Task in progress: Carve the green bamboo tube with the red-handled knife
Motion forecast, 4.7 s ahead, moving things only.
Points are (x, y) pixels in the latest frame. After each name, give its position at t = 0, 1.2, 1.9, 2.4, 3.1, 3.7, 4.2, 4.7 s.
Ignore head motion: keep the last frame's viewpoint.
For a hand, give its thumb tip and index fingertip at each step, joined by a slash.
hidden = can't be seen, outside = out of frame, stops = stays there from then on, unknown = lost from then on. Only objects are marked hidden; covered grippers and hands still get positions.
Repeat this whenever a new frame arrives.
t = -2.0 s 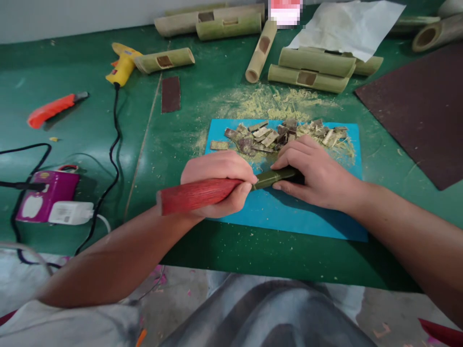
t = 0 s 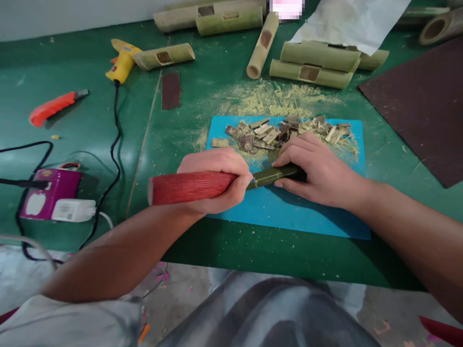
red-handled carving knife: (198, 186) (197, 182) (223, 187) (227, 189) (229, 183) (232, 185) (231, 185) (223, 195)
dark green bamboo tube: (272, 175) (272, 176) (279, 174) (280, 173) (282, 174) (284, 175) (283, 175) (280, 177)
left hand: (222, 176)/(218, 187) (219, 173)/(216, 185) (239, 197)/(238, 187) (230, 193)/(238, 185) (228, 191)/(234, 181) (234, 201)/(239, 184) (234, 200)/(238, 185) (232, 195)/(240, 193)

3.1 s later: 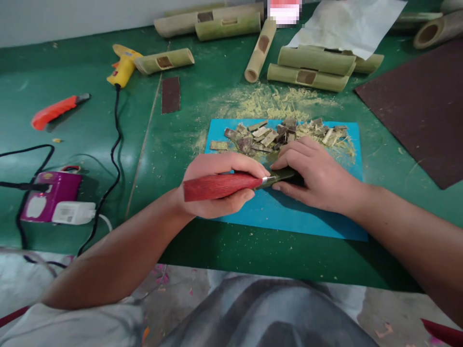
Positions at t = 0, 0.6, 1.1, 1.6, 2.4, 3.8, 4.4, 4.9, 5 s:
red-handled carving knife: (226, 185) (230, 187) (228, 187) (221, 197) (227, 190) (231, 179) stops
left hand: (226, 193)/(231, 183) (231, 203)/(236, 186) (231, 202)/(235, 187) (229, 197)/(237, 195) (233, 198)/(234, 186) (234, 190)/(236, 180) (237, 194)/(240, 182) stops

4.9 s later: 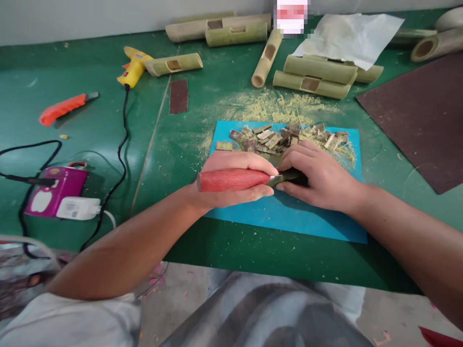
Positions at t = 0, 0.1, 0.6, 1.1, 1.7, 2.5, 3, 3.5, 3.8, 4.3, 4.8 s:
red-handled carving knife: (237, 179) (237, 180) (213, 192) (230, 193) (233, 196) (236, 185) stops
dark green bamboo tube: (285, 176) (285, 176) (276, 179) (283, 178) stops
left hand: (243, 193)/(243, 183) (243, 194)/(243, 182) (228, 183)/(230, 191) (244, 204)/(241, 189) (237, 186)/(241, 191) (246, 197)/(245, 185) (237, 194)/(248, 184) (231, 188)/(243, 182) (230, 187)/(243, 183) (229, 185)/(238, 181) (240, 190)/(237, 180)

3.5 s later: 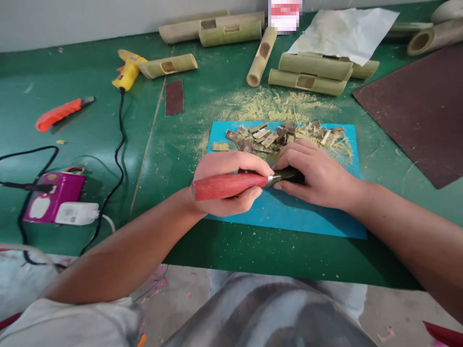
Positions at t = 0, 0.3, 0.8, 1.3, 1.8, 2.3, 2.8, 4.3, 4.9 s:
red-handled carving knife: (233, 185) (234, 184) (232, 184) (234, 183) (221, 190) (222, 185) (233, 187) (211, 192) (230, 185)
left hand: (228, 188)/(240, 182) (227, 187)/(240, 182) (226, 185)/(236, 180) (238, 190)/(235, 179) (224, 182)/(224, 187) (234, 187)/(232, 183) (237, 189)/(239, 189) (225, 185)/(222, 194) (240, 192)/(239, 186)

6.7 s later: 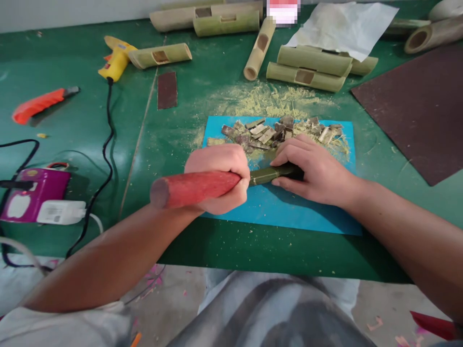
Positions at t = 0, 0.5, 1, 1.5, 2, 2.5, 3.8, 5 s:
red-handled carving knife: (199, 187) (234, 184) (222, 190) (229, 184) (231, 182) (222, 182) (231, 179) (196, 185)
dark green bamboo tube: (269, 174) (285, 171) (279, 173) (283, 172) (284, 172) (279, 173) (283, 172) (270, 174)
left hand: (220, 179)/(217, 192) (242, 192)/(243, 182) (232, 182)/(235, 188) (238, 188)/(240, 182) (239, 189)/(242, 180) (231, 178)/(231, 185) (237, 184)/(241, 178) (222, 181)/(216, 192)

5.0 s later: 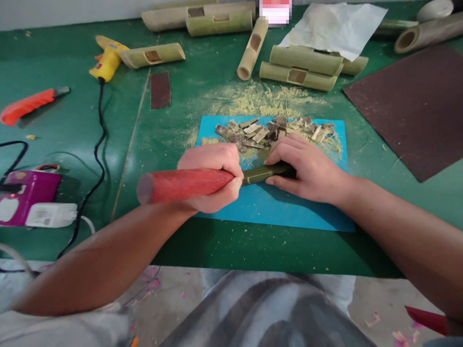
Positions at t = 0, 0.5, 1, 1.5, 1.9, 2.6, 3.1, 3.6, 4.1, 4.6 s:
red-handled carving knife: (189, 184) (192, 174) (189, 178) (191, 176) (191, 173) (204, 177) (220, 183) (227, 201) (225, 198) (199, 206)
dark green bamboo tube: (263, 173) (265, 172) (263, 172) (263, 171) (263, 171) (267, 171) (273, 171) (277, 171) (275, 172) (266, 174)
left hand: (215, 179)/(209, 191) (216, 174)/(213, 186) (215, 170)/(212, 183) (214, 166)/(211, 177) (216, 167)/(211, 179) (223, 177)/(222, 179) (234, 192)/(231, 185) (235, 202)/(239, 190) (233, 192)/(237, 190) (219, 187)/(220, 195)

